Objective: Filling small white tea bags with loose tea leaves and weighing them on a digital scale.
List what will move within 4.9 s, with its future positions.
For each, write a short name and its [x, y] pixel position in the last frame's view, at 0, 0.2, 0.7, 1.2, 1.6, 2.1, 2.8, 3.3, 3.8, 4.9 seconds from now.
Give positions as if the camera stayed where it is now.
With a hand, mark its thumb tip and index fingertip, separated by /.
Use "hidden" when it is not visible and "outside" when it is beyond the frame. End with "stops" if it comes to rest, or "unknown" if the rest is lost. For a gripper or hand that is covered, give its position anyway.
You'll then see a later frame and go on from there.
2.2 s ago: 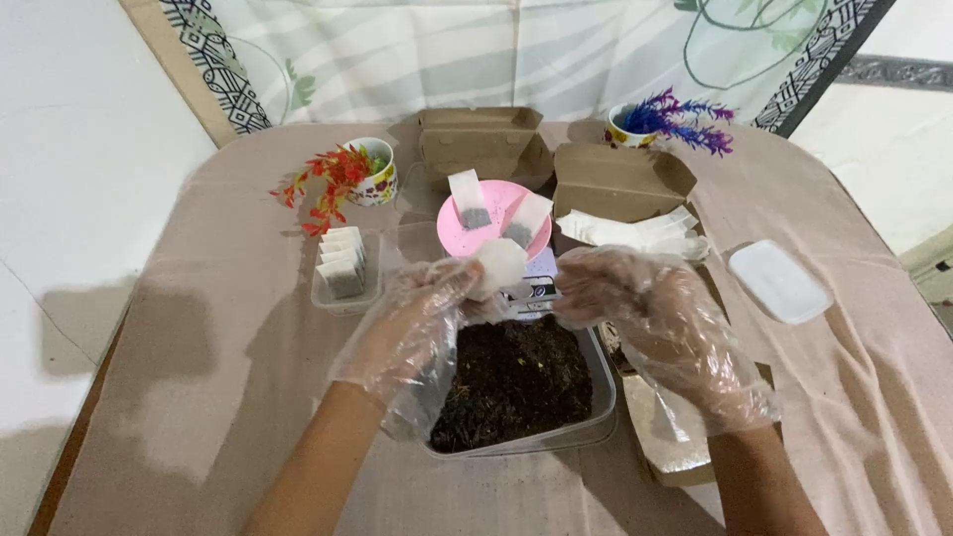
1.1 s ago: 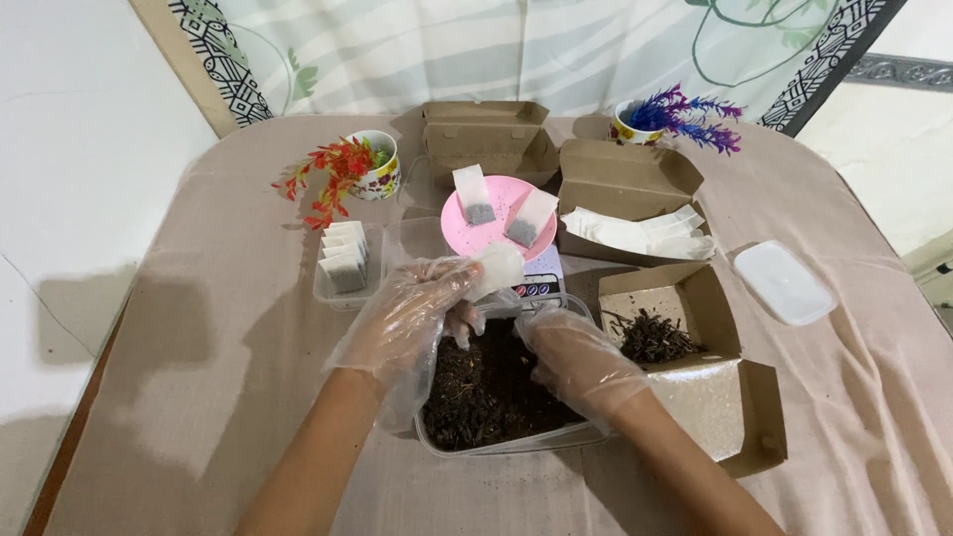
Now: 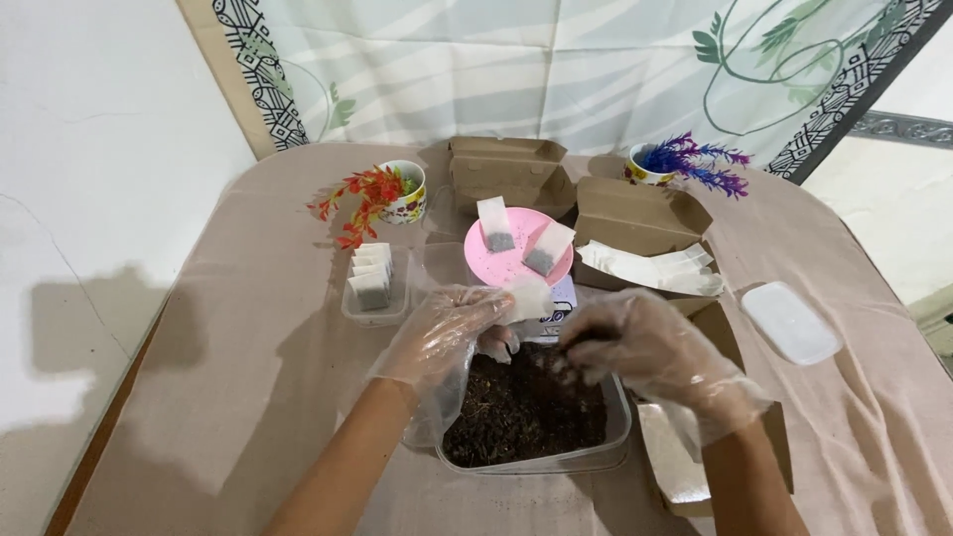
white tea bag: [526, 299] [538, 307] [540, 327] [542, 340] [545, 345] [525, 323] [518, 328] [540, 343] [540, 347] [553, 338]
left hand: [495, 306]/[509, 315] [505, 312]/[521, 317] [515, 336]/[523, 330] [533, 337]/[537, 347] [538, 340]/[545, 350] [501, 326]/[519, 330] [489, 326]/[505, 331] [523, 334]/[534, 345] [530, 335]/[538, 350] [539, 364]/[550, 356]
right hand: [570, 356]/[560, 355] [563, 318]/[566, 315] [558, 325]/[556, 326] [605, 346]/[557, 344] [573, 331]/[568, 353] [569, 390]/[555, 373] [552, 378]/[537, 363] [567, 354]/[556, 343] [574, 355]/[556, 343] [548, 357]/[560, 345]

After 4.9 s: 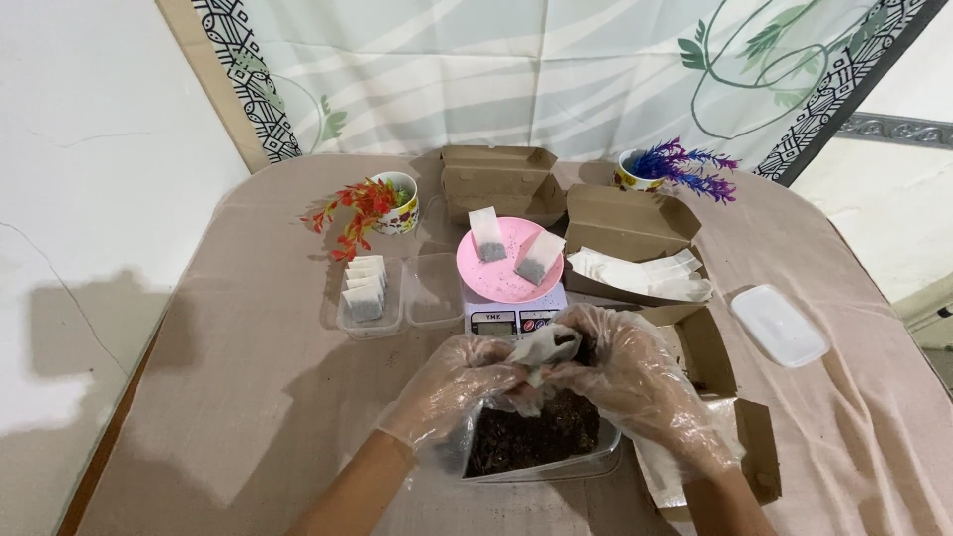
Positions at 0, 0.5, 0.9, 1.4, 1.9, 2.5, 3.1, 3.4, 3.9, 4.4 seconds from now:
white tea bag: [542, 348] [546, 341] [531, 344] [523, 346] [526, 358] [512, 346] [504, 326] [503, 325] [534, 323] [507, 328]
left hand: [528, 375]/[540, 366] [527, 362]/[537, 367] [521, 352]/[517, 336] [528, 342]/[507, 335] [529, 363]/[508, 350] [505, 333]/[492, 335] [502, 332]/[508, 327] [500, 328]/[506, 324] [538, 355]/[514, 318] [526, 352]/[522, 318]
right hand: [537, 368]/[549, 356] [532, 353]/[536, 343] [541, 340]/[537, 358] [520, 371]/[515, 368] [518, 380]/[504, 362] [518, 372]/[508, 355] [514, 356]/[513, 346] [524, 344]/[516, 339] [522, 343]/[512, 330] [510, 347]/[524, 331]

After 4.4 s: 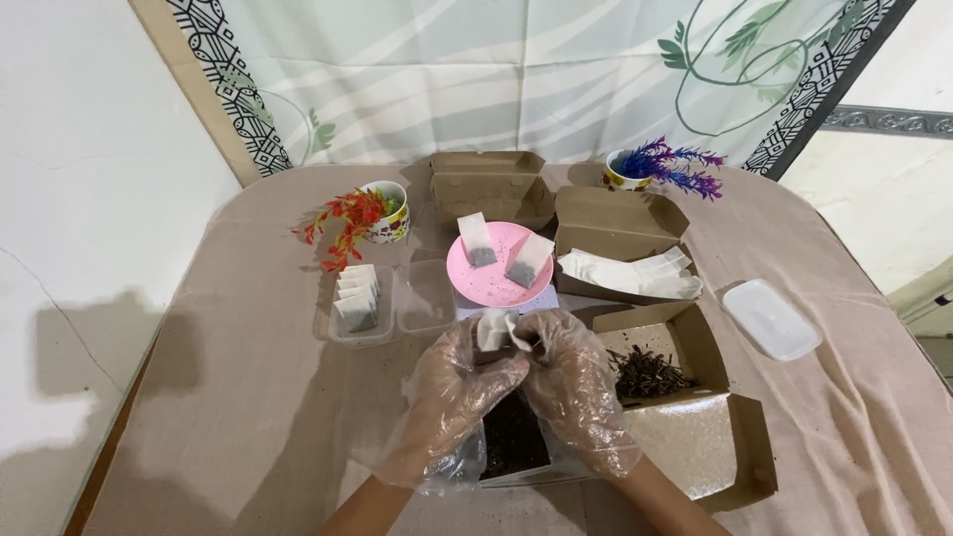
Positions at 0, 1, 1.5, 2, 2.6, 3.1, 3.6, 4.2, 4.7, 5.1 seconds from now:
white tea bag: [496, 332] [495, 343] [501, 339] [508, 323] [493, 332] [532, 360] [532, 370] [530, 368] [538, 328] [519, 349]
left hand: [515, 356]/[510, 322] [507, 349]/[496, 350] [487, 338]/[494, 345] [487, 340]/[487, 303] [475, 356]/[475, 319] [476, 334]/[469, 321] [488, 313]/[471, 311] [489, 321]/[478, 318] [488, 337]/[499, 323] [504, 367]/[510, 343]
right hand: [499, 351]/[513, 335] [514, 330]/[517, 326] [531, 349]/[509, 357] [508, 341]/[510, 329] [522, 335]/[505, 333] [555, 351]/[544, 353] [550, 367]/[545, 359] [548, 360]/[538, 362] [533, 350]/[525, 323] [521, 346]/[517, 326]

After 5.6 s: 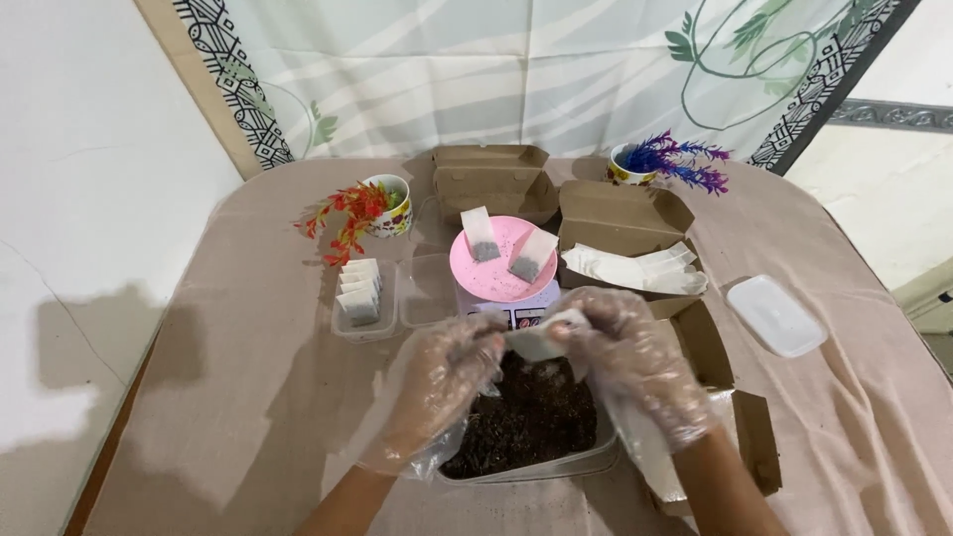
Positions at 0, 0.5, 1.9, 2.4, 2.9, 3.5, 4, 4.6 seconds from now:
white tea bag: [541, 338] [526, 355] [523, 363] [524, 275] [509, 241] stops
white tea bag: [532, 255] [532, 255] [532, 255] [532, 255] [532, 255] [528, 253] [544, 280] [502, 325]
left hand: [505, 342]/[511, 330] [527, 376]/[526, 329] [530, 403]/[542, 355] [509, 374]/[508, 393] [515, 355]/[509, 403] [513, 362]/[460, 398] [484, 353]/[499, 315] [485, 337]/[500, 330]
right hand: [550, 326]/[542, 327] [523, 355]/[526, 356] [523, 344]/[520, 339] [528, 253]/[527, 267] [515, 215]/[510, 211] [559, 235]/[543, 240] [557, 257]/[552, 267] [515, 342]/[505, 313]

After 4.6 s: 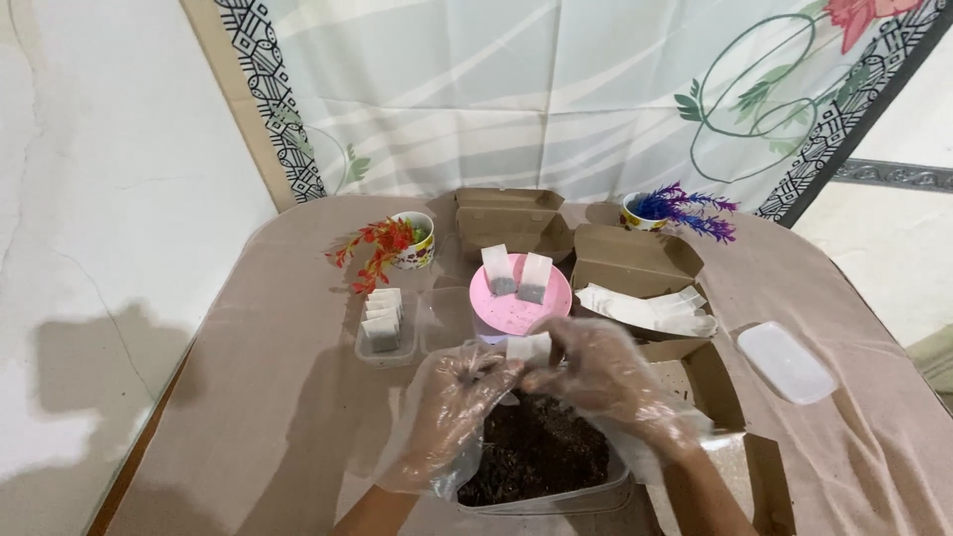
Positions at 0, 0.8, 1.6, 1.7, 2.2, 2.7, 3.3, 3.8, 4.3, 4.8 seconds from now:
white tea bag: [529, 354] [562, 343] [543, 346] [555, 349] [563, 349] [558, 360] [552, 350] [543, 356] [530, 356] [436, 308]
left hand: [510, 366]/[523, 361] [540, 327]/[544, 325] [528, 333]/[526, 321] [527, 333]/[525, 328] [548, 348]/[545, 327] [536, 343]/[532, 339] [548, 354]/[545, 336] [540, 349]/[533, 345] [551, 371]/[543, 361] [428, 305]/[436, 320]
right hand: [535, 374]/[526, 346] [551, 321]/[551, 316] [569, 367]/[539, 332] [545, 333]/[544, 333] [569, 344]/[556, 328] [563, 349]/[555, 324] [545, 346]/[549, 331] [549, 334]/[549, 324] [553, 338]/[558, 323] [442, 307]/[455, 303]

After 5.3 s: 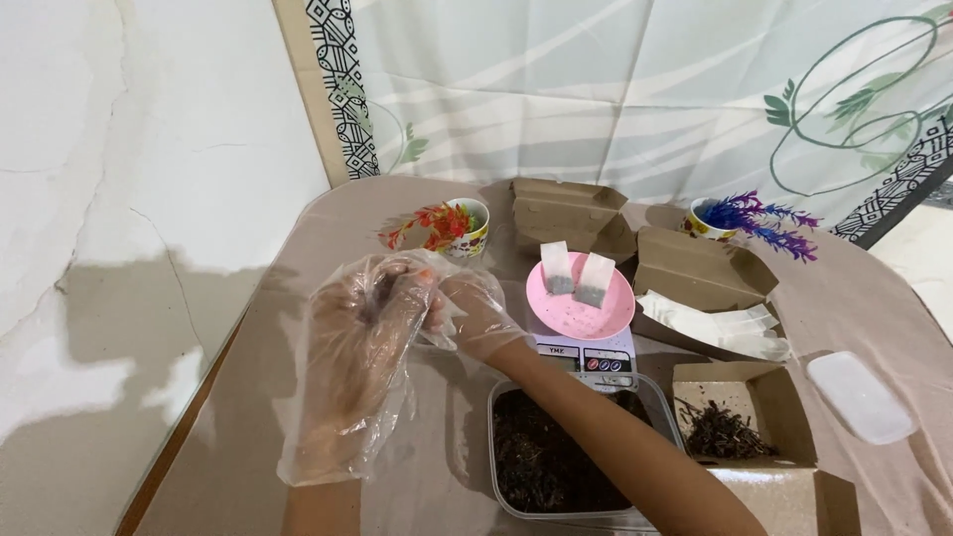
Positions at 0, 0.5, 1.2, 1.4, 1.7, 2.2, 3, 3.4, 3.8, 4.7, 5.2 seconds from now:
left hand: [432, 266]/[432, 281] [462, 274]/[454, 305] [459, 269]/[453, 320] [462, 268]/[455, 317] [454, 277]/[452, 318] [466, 273]/[463, 317] [464, 281]/[453, 311] [443, 276]/[446, 298] [403, 272]/[396, 301] [424, 290]/[417, 306] [531, 349]/[528, 350]
right hand: [443, 329]/[437, 295] [436, 333]/[435, 316] [462, 372]/[462, 354] [449, 367]/[445, 349] [445, 358]/[442, 341] [459, 349]/[452, 317] [441, 355]/[444, 347] [451, 365]/[448, 342] [469, 327]/[468, 314] [475, 326]/[469, 308] [582, 409]/[587, 413]

